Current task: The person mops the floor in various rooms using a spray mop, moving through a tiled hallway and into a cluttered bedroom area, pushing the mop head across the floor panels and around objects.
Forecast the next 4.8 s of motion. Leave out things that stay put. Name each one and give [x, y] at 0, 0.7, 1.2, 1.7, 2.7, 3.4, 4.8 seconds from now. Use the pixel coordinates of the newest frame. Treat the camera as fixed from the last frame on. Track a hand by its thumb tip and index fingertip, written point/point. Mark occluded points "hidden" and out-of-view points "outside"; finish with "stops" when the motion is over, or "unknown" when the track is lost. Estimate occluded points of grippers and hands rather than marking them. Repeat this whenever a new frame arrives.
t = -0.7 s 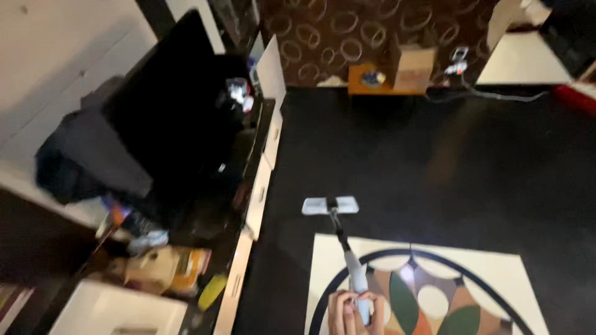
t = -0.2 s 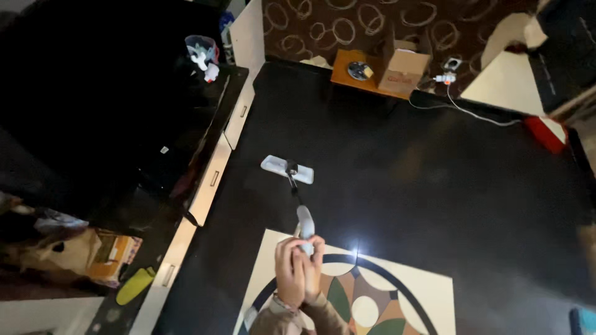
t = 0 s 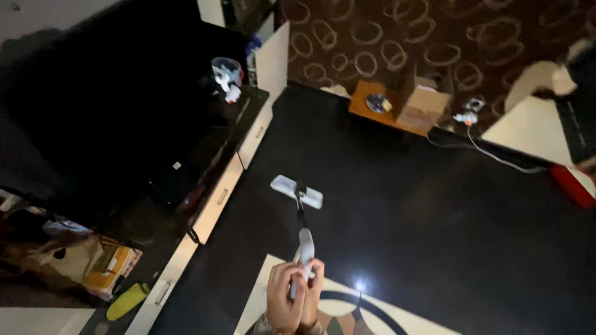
spray mop with flat white head: [302, 218] [315, 117] [327, 60] [319, 61] [396, 78] [489, 103] outside
left hand: [302, 278]/[304, 271] [314, 143]/[309, 136] [333, 54]/[328, 42] [325, 27]/[325, 18] [358, 46]/[364, 46] [455, 82]/[470, 80] [569, 143]/[580, 139]
right hand: [301, 274]/[307, 266] [318, 149]/[320, 140] [312, 83]/[328, 64] [309, 92]/[306, 92] [368, 86]/[375, 92] [454, 124]/[467, 124] [575, 149]/[583, 153]

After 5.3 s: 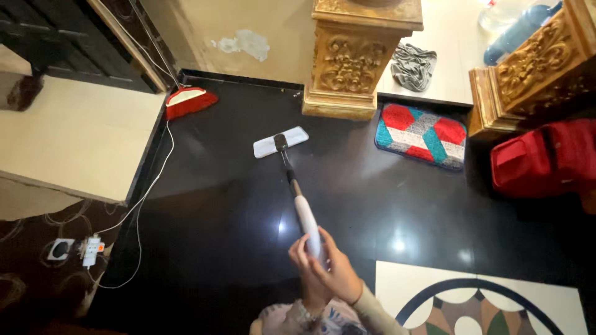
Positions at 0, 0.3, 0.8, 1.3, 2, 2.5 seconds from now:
spray mop with flat white head: [293, 183] [336, 146] [310, 101] [265, 66] [134, 16] [93, 39]
left hand: [330, 256]/[304, 237] [395, 224]/[373, 178] [339, 119]/[331, 111] [297, 76]/[295, 85] [175, 30]/[169, 38] [132, 40]/[129, 42]
right hand: [310, 261]/[319, 227] [391, 205]/[396, 184] [368, 138]/[372, 112] [347, 62]/[335, 36] outside outside

